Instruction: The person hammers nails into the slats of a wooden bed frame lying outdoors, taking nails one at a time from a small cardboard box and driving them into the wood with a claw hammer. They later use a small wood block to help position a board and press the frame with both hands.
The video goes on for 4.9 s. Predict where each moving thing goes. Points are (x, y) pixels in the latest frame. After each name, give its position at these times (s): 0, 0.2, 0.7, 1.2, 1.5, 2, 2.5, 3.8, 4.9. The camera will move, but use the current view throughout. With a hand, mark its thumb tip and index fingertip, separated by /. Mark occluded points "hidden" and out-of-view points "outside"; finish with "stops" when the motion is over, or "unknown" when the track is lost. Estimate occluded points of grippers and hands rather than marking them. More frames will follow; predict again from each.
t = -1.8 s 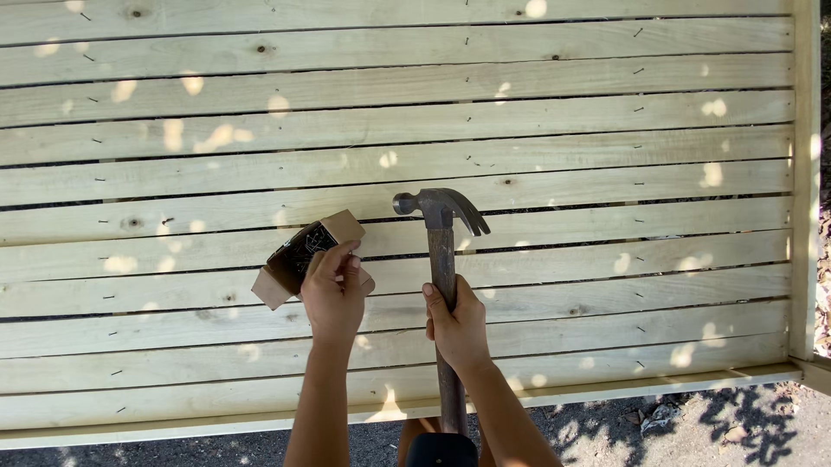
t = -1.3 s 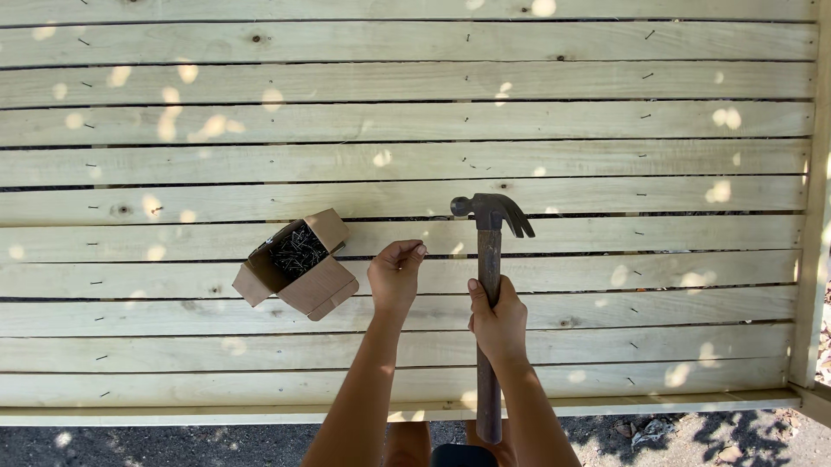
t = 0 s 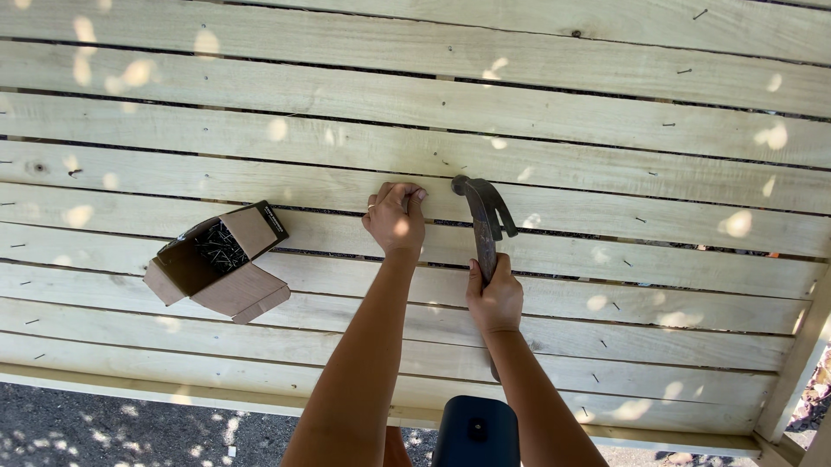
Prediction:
claw hammer: (486, 241) (483, 241) (483, 242) (484, 237) (488, 240) (491, 238) (496, 228) (318, 295) (387, 236)
left hand: (421, 190)/(418, 194) (422, 190)/(421, 195) (427, 193)/(428, 192) (431, 188)/(430, 188) (434, 187)/(431, 186) (431, 187)/(430, 181) (409, 212)/(415, 190) (261, 231)/(249, 226) (341, 286)/(342, 286)
right hand: (471, 257)/(486, 260) (469, 257)/(484, 260) (469, 257)/(484, 259) (469, 253)/(484, 258) (473, 265)/(487, 267) (475, 268)/(491, 268) (474, 255)/(486, 265) (298, 320)/(306, 334) (348, 276)/(359, 276)

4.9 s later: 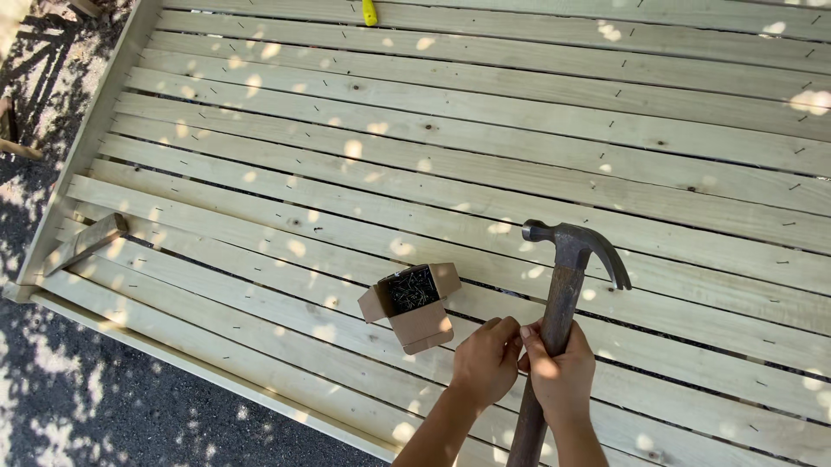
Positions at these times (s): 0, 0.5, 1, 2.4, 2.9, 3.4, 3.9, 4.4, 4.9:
claw hammer: (562, 304) (689, 242) (772, 229) (765, 266) (714, 313) (629, 349) (630, 366) stops
small metal nail: (522, 335) (629, 282) (706, 255) (726, 286) (580, 296) (542, 311) (542, 329) (542, 331) (551, 334)
left hand: (516, 339)/(516, 340) (619, 277)/(618, 283) (692, 265)/(704, 239) (719, 281)/(720, 282) (582, 292)/(580, 292) (547, 310)/(540, 312) (548, 329)/(543, 328) (548, 330)/(544, 330) (547, 331)/(548, 334)
right hand: (526, 330)/(532, 333) (638, 269)/(649, 269) (719, 257)/(732, 252) (722, 292)/(729, 285) (679, 331)/(687, 332) (609, 365)/(616, 378) (609, 383)/(614, 394) stops

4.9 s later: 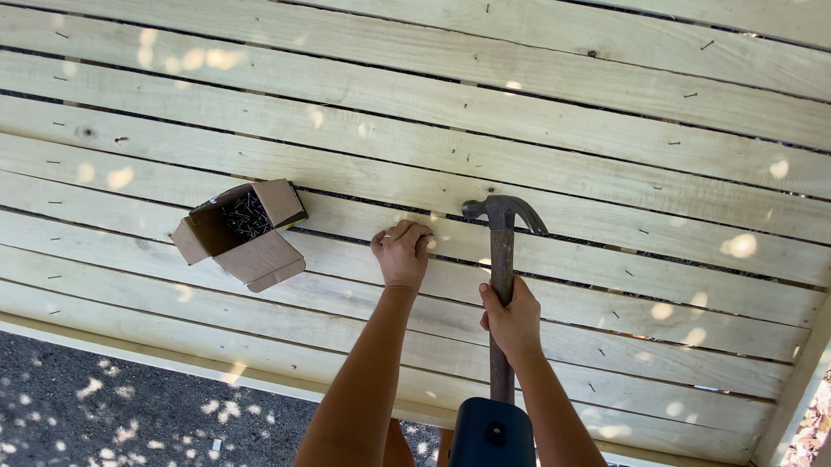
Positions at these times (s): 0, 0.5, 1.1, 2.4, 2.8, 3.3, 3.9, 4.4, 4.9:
claw hammer: (503, 263) (483, 276) (473, 284) (486, 262) (377, 241) (329, 265) (329, 223) (379, 231) (458, 257)
small metal nail: hidden hidden hidden hidden hidden hidden (244, 200) (347, 265) (390, 265)
left hand: (427, 234)/(428, 237) (437, 234)/(435, 234) (436, 233)/(434, 233) (401, 255)/(412, 223) (247, 219)/(246, 210) (279, 198)/(282, 201) (247, 200)/(244, 200) (345, 269)/(355, 254) (389, 266)/(393, 257)
right hand: (480, 285)/(488, 294) (474, 304)/(487, 306) (467, 305)/(480, 310) (470, 284)/(480, 295) (361, 270)/(372, 288) (307, 291)/(316, 311) (295, 256)/(313, 264) (352, 268)/(362, 265) (425, 284)/(437, 287)

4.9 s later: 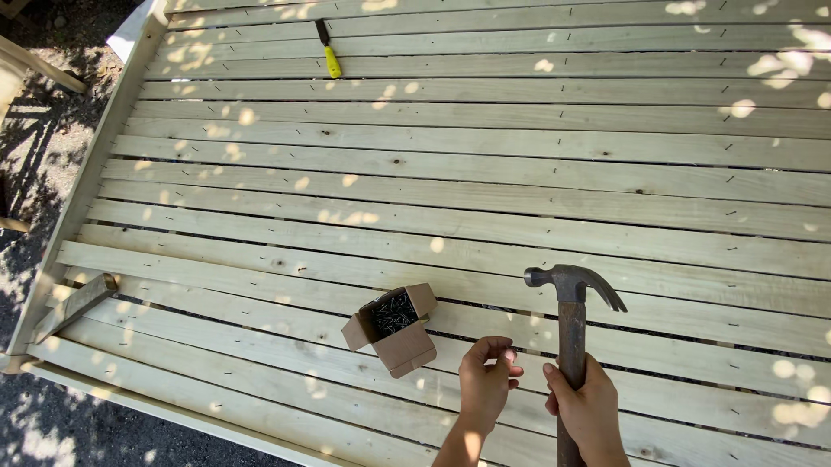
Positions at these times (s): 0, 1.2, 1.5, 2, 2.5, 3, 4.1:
claw hammer: (571, 340) (600, 414) (592, 413) (602, 417) (577, 432) (586, 426) (530, 380)
small metal nail: (510, 352) (527, 373) (527, 376) (534, 376) (533, 379) (532, 376) hidden
left hand: (510, 352)/(511, 345) (527, 374)/(524, 373) (525, 376)/(524, 375) (532, 378)/(533, 377) (532, 376)/(533, 377) (512, 381)/(512, 365) (421, 356)/(425, 347)
right hand: (546, 364)/(555, 369) (583, 439)/(595, 446) (583, 440)/(597, 440) (584, 444)/(599, 453) (573, 466)/outside (575, 458)/(590, 462) (503, 400)/(511, 407)

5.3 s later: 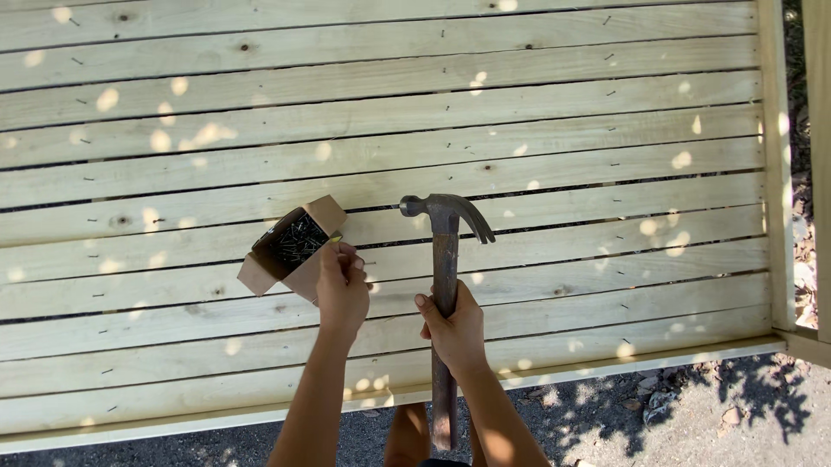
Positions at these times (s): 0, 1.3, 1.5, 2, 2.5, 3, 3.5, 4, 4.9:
claw hammer: (445, 266) (621, 310) (615, 308) (546, 301) (514, 314) (513, 309) (514, 307) (516, 303) (514, 322)
small metal nail: (348, 256) (560, 326) (549, 324) (427, 290) (444, 292) (449, 287) (448, 286) (454, 285) (458, 283)
left hand: (356, 260)/(355, 254) (552, 328)/(550, 321) (540, 321)/(542, 308) (427, 294)/(429, 291) (449, 291)/(444, 291) (451, 285)/(445, 285) (451, 286)/(446, 288) (453, 287)/(453, 289) (455, 286)/(458, 288)
right hand: (419, 294)/(431, 298) (575, 332)/(591, 326) (565, 326)/(583, 321) (518, 325)/(528, 323) (500, 332)/(506, 343) (501, 328)/(512, 333) (503, 326)/(513, 330) (505, 322)/(516, 328) (508, 349)/(522, 345)

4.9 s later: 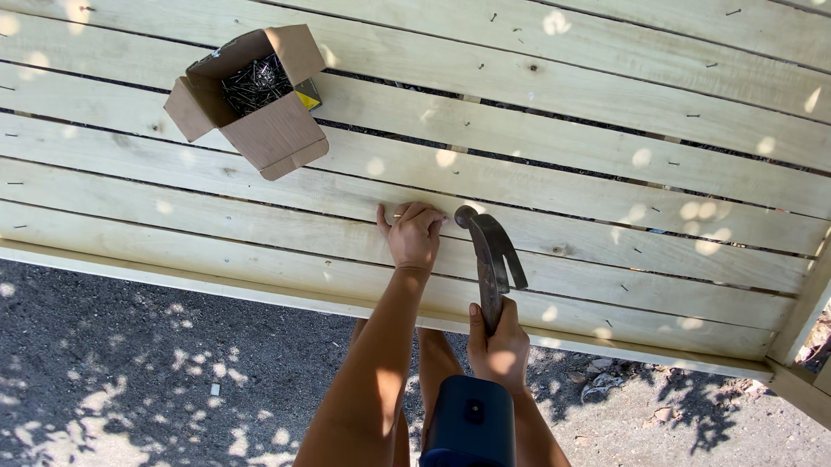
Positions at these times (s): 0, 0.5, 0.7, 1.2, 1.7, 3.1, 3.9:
claw hammer: (491, 279) (475, 274) (497, 284) (486, 286) (438, 197) (509, 295) (480, 311)
small metal nail: hidden hidden hidden hidden hidden (405, 243) (427, 254)
left hand: (439, 219)/(441, 222) (439, 222)/(441, 215) (413, 242)/(423, 204) (407, 241)/(423, 202) (246, 78)/(246, 70) (406, 241)/(406, 236) (426, 253)/(423, 256)
right hand: (474, 307)/(491, 306) (468, 301)/(483, 305) (480, 310)/(495, 309) (466, 308)/(480, 308) (412, 224)/(419, 230) (480, 313)/(482, 321) (463, 333)/(470, 336)

